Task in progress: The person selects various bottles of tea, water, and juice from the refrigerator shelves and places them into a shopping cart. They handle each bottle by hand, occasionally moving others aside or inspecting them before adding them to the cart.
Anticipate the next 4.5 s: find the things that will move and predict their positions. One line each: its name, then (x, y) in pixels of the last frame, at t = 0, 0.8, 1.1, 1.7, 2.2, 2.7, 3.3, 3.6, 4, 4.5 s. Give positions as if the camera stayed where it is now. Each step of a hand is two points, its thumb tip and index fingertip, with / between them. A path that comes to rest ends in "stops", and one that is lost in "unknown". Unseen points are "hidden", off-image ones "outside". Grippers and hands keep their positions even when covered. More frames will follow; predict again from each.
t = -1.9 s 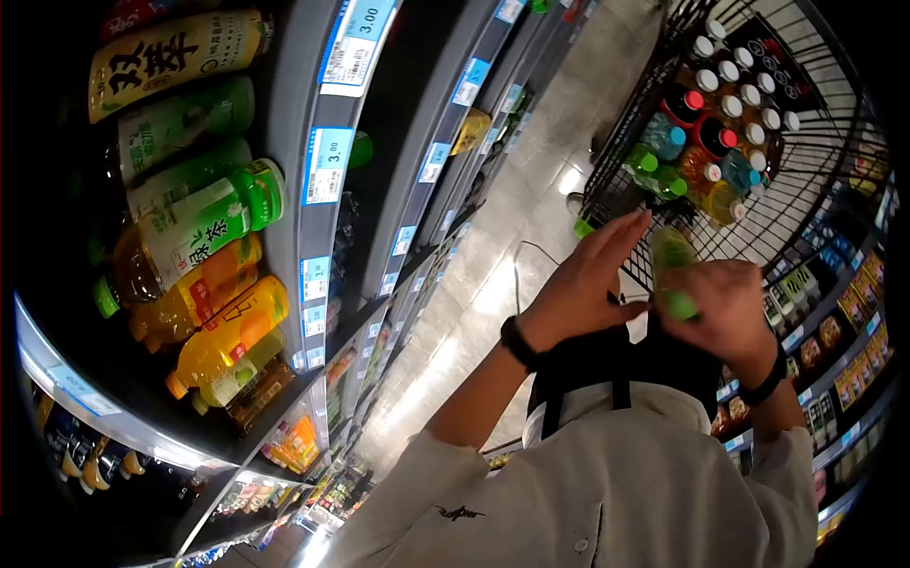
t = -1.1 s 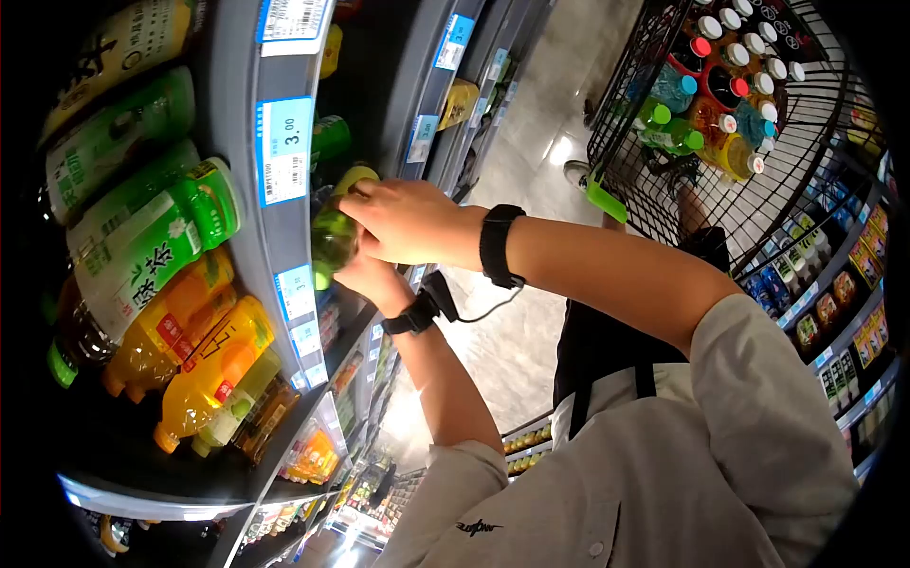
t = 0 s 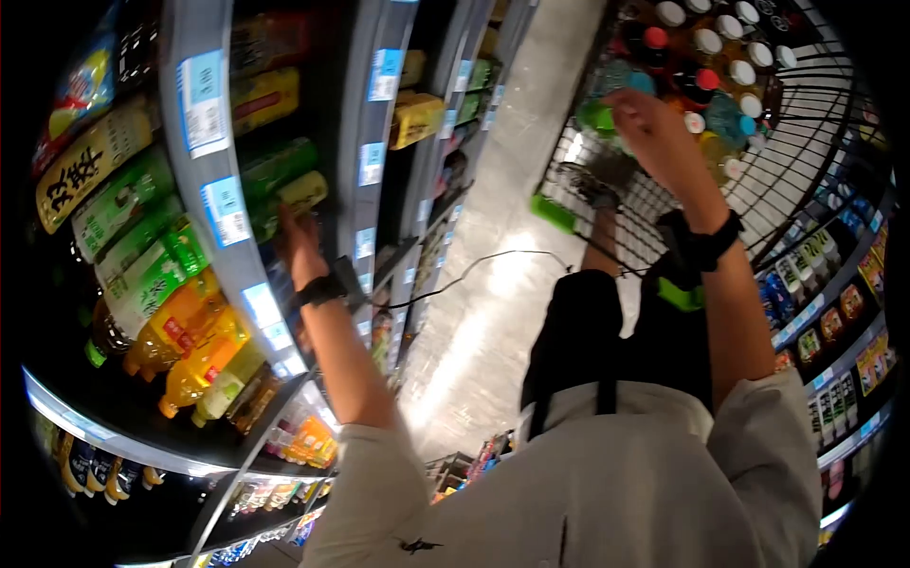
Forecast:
green tea bottle with green cap: (630, 163) (647, 186) (585, 250) (293, 222) (296, 214) (298, 208) (327, 195) (319, 194) (310, 192) (296, 189)
green tea bottle with green cap: (596, 116) (596, 116) (596, 116) (596, 116) (596, 116) (596, 116) (596, 116) (596, 116) (591, 128) (591, 255)
left hand: (280, 202)/(288, 205) (651, 208)/(622, 162) (605, 229)/(581, 211) (321, 192)/(303, 195) (313, 192)/(299, 197) (337, 228)/(295, 227) (353, 201)/(322, 204) (516, 238)/(507, 218) (625, 205)/(616, 183) (626, 260)/(599, 230)
right hand: (615, 112)/(608, 98) (645, 194)/(635, 168) (588, 295)/(566, 258) (342, 219)/(306, 182) (322, 186)/(293, 172) (327, 209)/(313, 186) (312, 187)/(295, 169) (564, 106)/(553, 104) (590, 135)/(591, 105) (578, 329)/(577, 306)

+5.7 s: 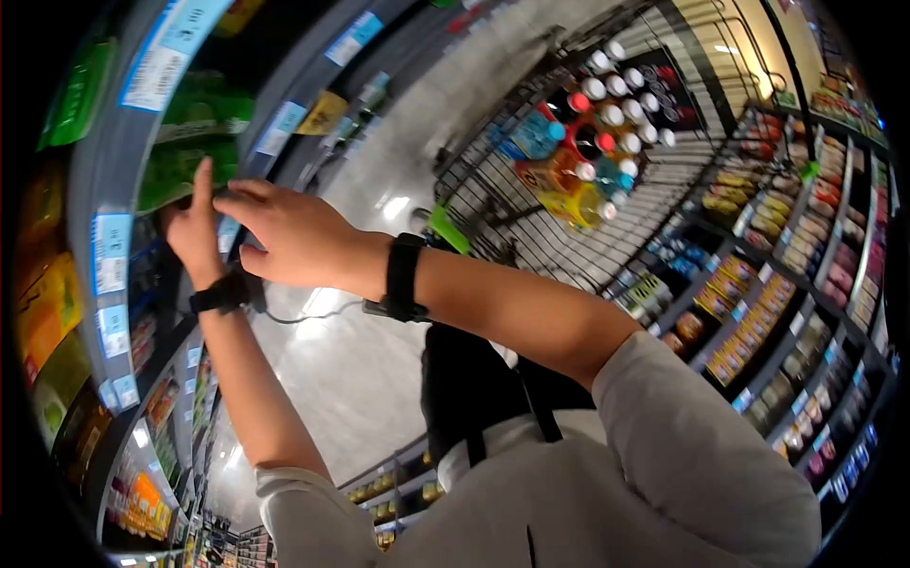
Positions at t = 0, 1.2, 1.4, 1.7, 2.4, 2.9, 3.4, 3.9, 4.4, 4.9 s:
yellow-label bottle with white cap: (577, 204) (599, 222) (636, 253) (595, 176) (281, 1) outside outside stops
amber bottle with lightning logo: (555, 172) (555, 172) (555, 172) (555, 172) (555, 172) (555, 172) (551, 171) (588, 201) (584, 165) outside
left hand: (207, 164)/(194, 167) (611, 251)/(612, 199) (623, 271)/(621, 196) (540, 209)/(499, 156) (303, 25)/(257, 13) outside/(226, 6) (272, 27)/(255, 37) (600, 223)/(601, 166) (623, 176)/(593, 148) outside
right hand: (250, 249)/(231, 202) (603, 232)/(600, 204) (655, 270)/(652, 248) (643, 258)/(651, 192) (301, 29)/outside (424, 98)/(411, 72) (572, 180)/(581, 156) (629, 207)/(629, 186) (709, 96)/(685, 80) (490, 12)/outside

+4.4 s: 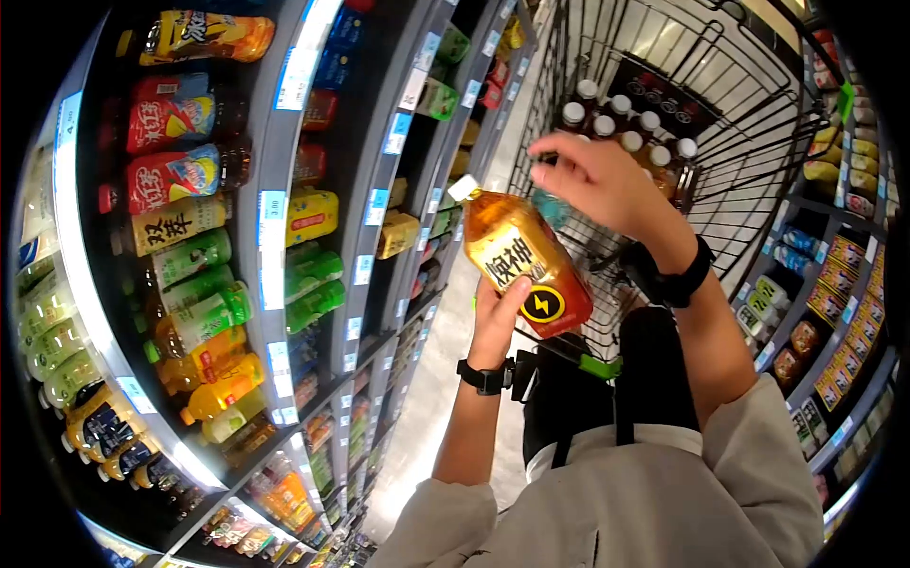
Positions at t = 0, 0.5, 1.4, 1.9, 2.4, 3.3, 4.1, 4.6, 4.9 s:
black wire shopping cart: (640, 163) (640, 163) (640, 163) (640, 163) (623, 168) (649, 129) stops
amber bottle with lightning logo: (525, 260) (358, 182) (321, 168) (324, 160) stops
blue drink bottle: (549, 203) (549, 203) (549, 203) (543, 204) (569, 217) (439, 129) (352, 71) (349, 70) (349, 61)
left hand: (522, 275)/(516, 250) (355, 182)/(362, 173) (329, 165)/(326, 178) (342, 190)/(341, 188) (503, 274)/(472, 263) (439, 153)/(429, 131) (364, 70)/(343, 74) (358, 75)/(337, 81) (400, 129)/(383, 122)
right hand: (538, 179)/(536, 162) (406, 190)/(403, 160) (404, 226)/(399, 214) (546, 220)/(549, 193) (566, 236)/(568, 219) (418, 182)/(403, 156) (370, 128)/(359, 108) (616, 198)/(616, 189) (664, 207)/(661, 196)

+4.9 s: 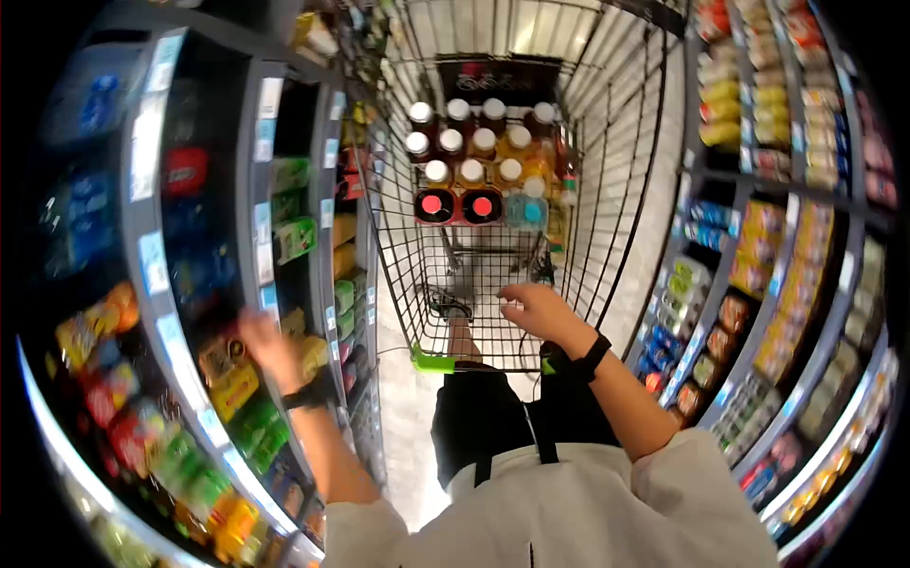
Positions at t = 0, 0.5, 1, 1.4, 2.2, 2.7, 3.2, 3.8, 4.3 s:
black wire shopping cart: (498, 185) (498, 152) (490, 136) (474, 125) (463, 137) stops
blue drink bottle: (526, 212) (517, 189) (502, 184) (479, 189) (215, 244) (189, 231) (199, 223) stops
dark bottle with red label and cap: (481, 207) (481, 207) (481, 207) (481, 207) (481, 207) (481, 207) (481, 207) (437, 167) (438, 170)
left hand: (267, 309)/(252, 302) (391, 265)/(378, 264) (380, 243)/(361, 238) (366, 228)/(335, 218) (233, 241)/(184, 242) (203, 228)/(184, 234) (229, 243)/(204, 237) (404, 163)/(407, 156) (437, 205)/(407, 170)
right hand: (510, 310)/(508, 295) (509, 199)/(509, 172) (506, 193)/(495, 177) (484, 189)/(476, 176) (218, 269)/(205, 195) (195, 247)/(181, 194) (210, 210)/(198, 179) (425, 154)/(427, 153) (439, 162)/(443, 150)

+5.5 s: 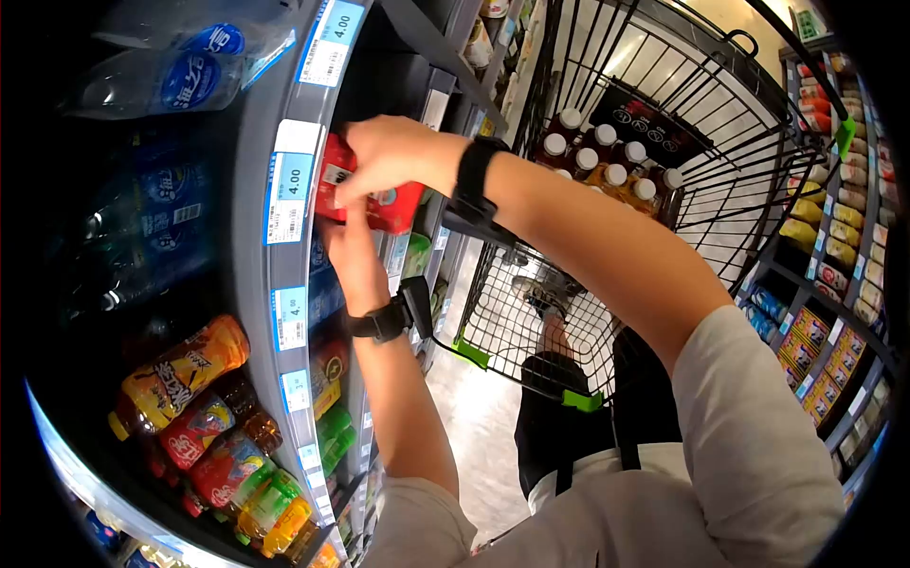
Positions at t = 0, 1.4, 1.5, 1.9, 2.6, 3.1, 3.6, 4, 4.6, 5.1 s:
dark bottle with red label and cap: (370, 192) (336, 194) stops
dark bottle with red label and cap: hidden (549, 209) (554, 221) (591, 255) (517, 313) (378, 180) (361, 117) (350, 129) (363, 127) (348, 128)
left hand: (355, 183)/(336, 170) (542, 248)/(523, 219) (539, 252)/(523, 218) (589, 290)/(567, 228) (549, 322)/(468, 303) (404, 209)/(327, 182) (381, 130)/(346, 137) (366, 141)/(348, 135) (444, 276)/(440, 258) (519, 254)/(508, 236)
right hand: (342, 204)/(360, 156) (544, 228)/(549, 211) (555, 236)/(558, 219) (602, 280)/(603, 265) (568, 310)/(538, 244) (403, 208)/(363, 133) (379, 126)/(364, 94) (363, 114)/(347, 107) (369, 127)/(363, 87) (715, 294)/(722, 273)

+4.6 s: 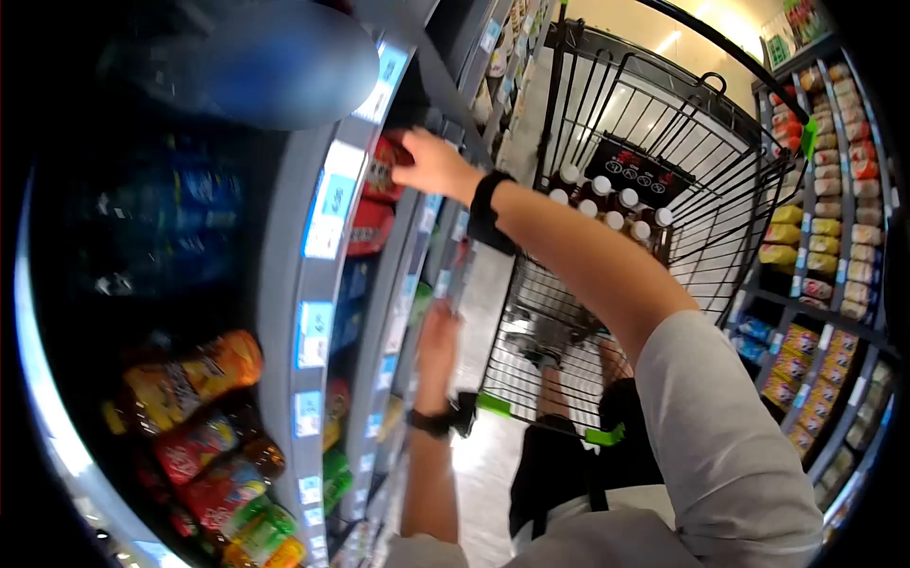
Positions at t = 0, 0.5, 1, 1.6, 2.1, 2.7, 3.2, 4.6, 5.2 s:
black wire shopping cart: (604, 234) (612, 241) (636, 219) (651, 167) (643, 93) (639, 54) (645, 52) (626, 44) (626, 44)
slim yellow tea bottle with green neck band: (628, 312) (628, 312) (628, 312) (628, 312) (628, 312) (628, 312) (628, 312) (649, 185) (436, 177)
left hand: (453, 313)/(447, 298) (523, 292)/(511, 277) (559, 142)/(546, 148) (576, 68)/(560, 80) outside/(573, 6) outside outside (655, 59)/(632, 59) (512, 45)/(474, 30)
right hand: (392, 168)/(388, 131) (705, 306)/(708, 285) (720, 277)/(721, 266) (733, 219)/(738, 207) (732, 125)/(737, 125) (722, 86)/(725, 81) (722, 78)/(724, 75) (670, 71)/(633, 41) (496, 38)/(468, 11)

